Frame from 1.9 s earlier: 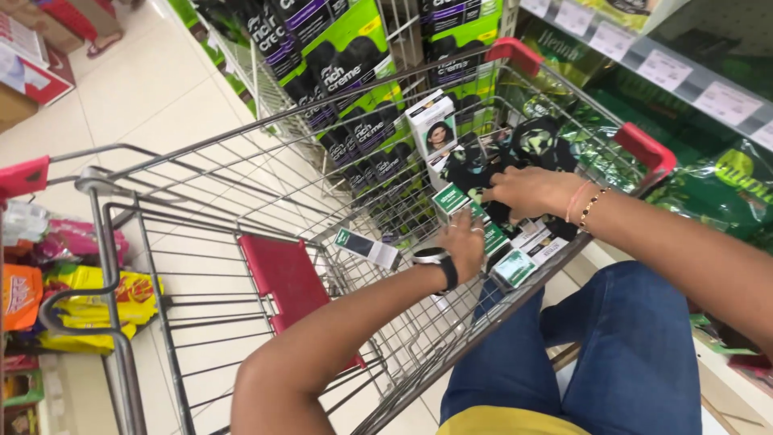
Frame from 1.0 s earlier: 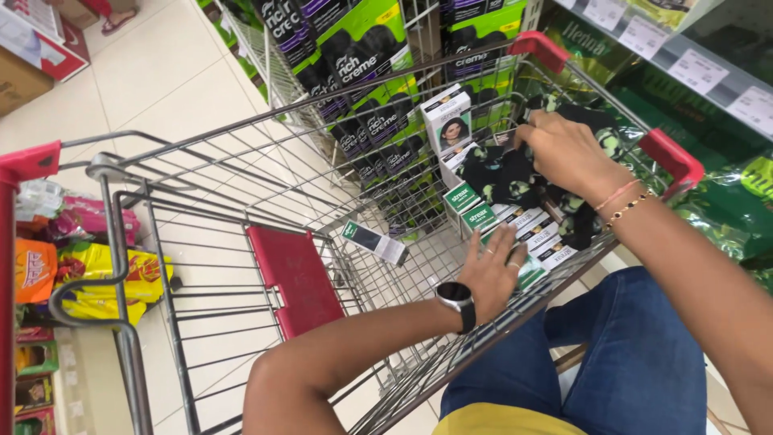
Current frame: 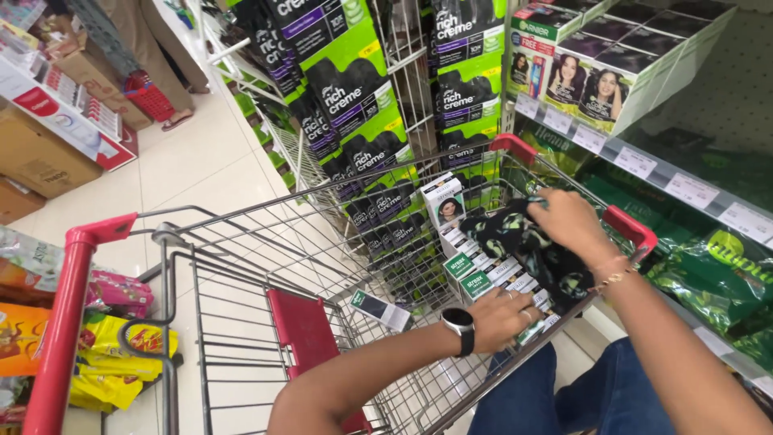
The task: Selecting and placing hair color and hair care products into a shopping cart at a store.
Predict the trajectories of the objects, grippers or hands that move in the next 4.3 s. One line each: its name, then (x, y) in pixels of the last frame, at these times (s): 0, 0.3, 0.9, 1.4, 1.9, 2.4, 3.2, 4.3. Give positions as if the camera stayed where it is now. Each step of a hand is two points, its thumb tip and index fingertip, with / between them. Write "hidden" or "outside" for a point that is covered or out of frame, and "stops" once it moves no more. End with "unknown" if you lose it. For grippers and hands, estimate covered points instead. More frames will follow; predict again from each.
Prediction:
black floral cloth: (531, 242) (559, 218) (561, 204) (535, 233) (577, 222) (562, 234) (566, 253) (587, 226)
green Streax hair color box: (528, 326) (534, 277) (541, 237) (526, 252) (545, 213) (538, 228) (550, 169) outside
left hand: (510, 333)/(539, 316) (525, 281)/(549, 238) (545, 216)/(515, 200) (530, 240)/(535, 217) (547, 232)/(539, 190) (549, 235)/(530, 191) (560, 205)/(533, 170) outside
right hand: (531, 207)/(537, 197) (577, 199)/(562, 190) (541, 238)/(559, 189) (529, 246)/(530, 210) (583, 204)/(584, 188) (555, 234)/(570, 196) (545, 231)/(584, 203) outside

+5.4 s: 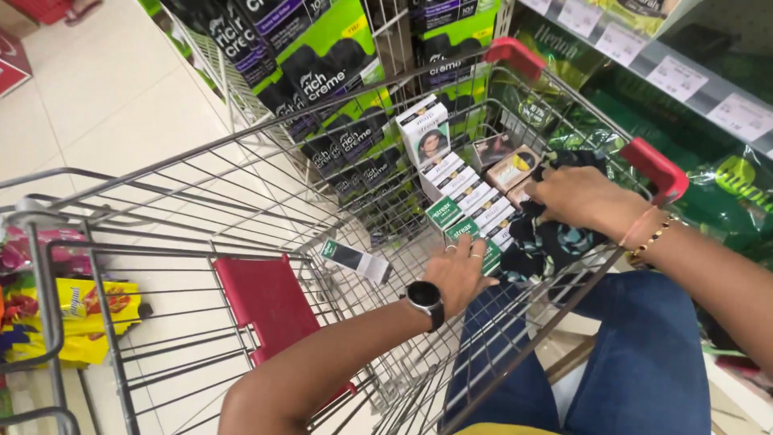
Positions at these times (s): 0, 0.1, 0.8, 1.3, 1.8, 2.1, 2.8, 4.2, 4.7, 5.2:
black floral cloth: (553, 224) (555, 224) (556, 219) (578, 153) (513, 215) (508, 216) (534, 206) (571, 178) stops
green Streax hair color box: (488, 256) (490, 256) (497, 259) (513, 168) (506, 169) (502, 170) (522, 94) outside outside outside
left hand: (495, 283)/(476, 245) (495, 283)/(477, 247) (497, 281)/(480, 240) (515, 183)/(489, 142) (518, 173)/(508, 140) (506, 173)/(503, 132) (502, 117)/(487, 76) outside outside (757, 172)/outside
right hand: (542, 223)/(539, 196) (544, 219)/(543, 198) (555, 213)/(559, 201) (661, 114)/(668, 124) (515, 180)/(515, 156) (513, 188)/(510, 152) (515, 195)/(557, 103) outside outside outside

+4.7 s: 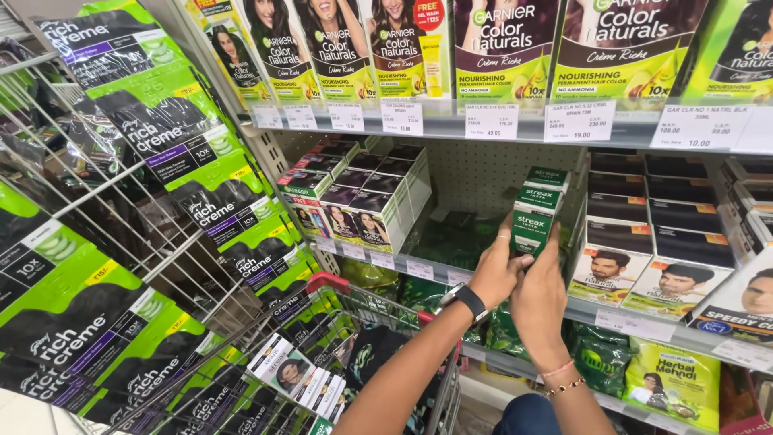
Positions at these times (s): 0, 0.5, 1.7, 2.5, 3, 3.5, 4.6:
black floral cloth: (384, 362) (384, 362) (393, 396) (374, 391) (363, 381) (390, 362) (386, 375)
green Streax hair color box: hidden hidden outside (322, 402) (307, 384) (307, 370) (335, 316)
left hand: (526, 258)/(514, 206) (473, 311)/(470, 274) outside (333, 380)/(276, 333) (348, 379)/(294, 316) (323, 369)/(290, 328) (343, 359)/(292, 318)
right hand: (518, 265)/(559, 224) (480, 315)/(481, 273) (372, 373)/(368, 369) (312, 397)/(300, 385) (313, 377)/(316, 363) (360, 312)/(358, 308) (348, 352)/(345, 290)

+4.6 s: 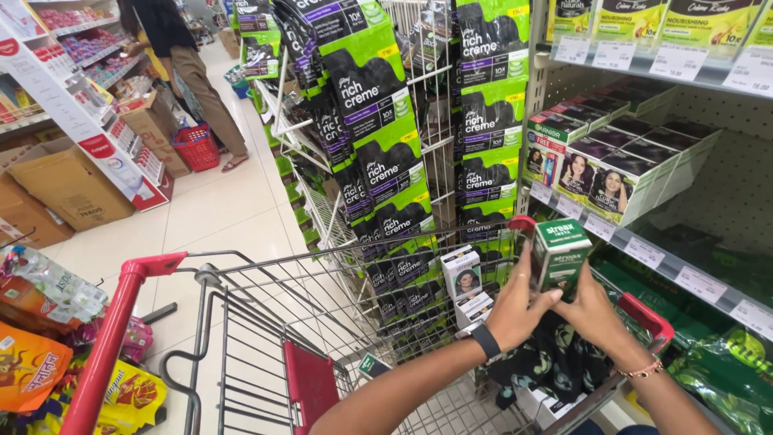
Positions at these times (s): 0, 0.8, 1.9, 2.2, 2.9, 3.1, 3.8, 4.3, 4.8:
black floral cloth: (550, 360) (550, 360) (550, 360) (550, 360) (550, 360) (550, 360) (550, 360) (519, 376) (526, 371)
green Streax hair color box: (560, 257) (571, 259) outside outside outside outside outside hidden hidden
left hand: (556, 294)/(521, 240) (556, 292)/(540, 246) outside outside outside outside (733, 318)/(748, 258) (465, 348)/(458, 319) (458, 367)/(440, 334)
right hand: (545, 297)/(566, 246) (553, 297)/(577, 256) outside outside outside outside (744, 337)/(758, 312) (498, 344)/(487, 312) (518, 360)/(488, 335)

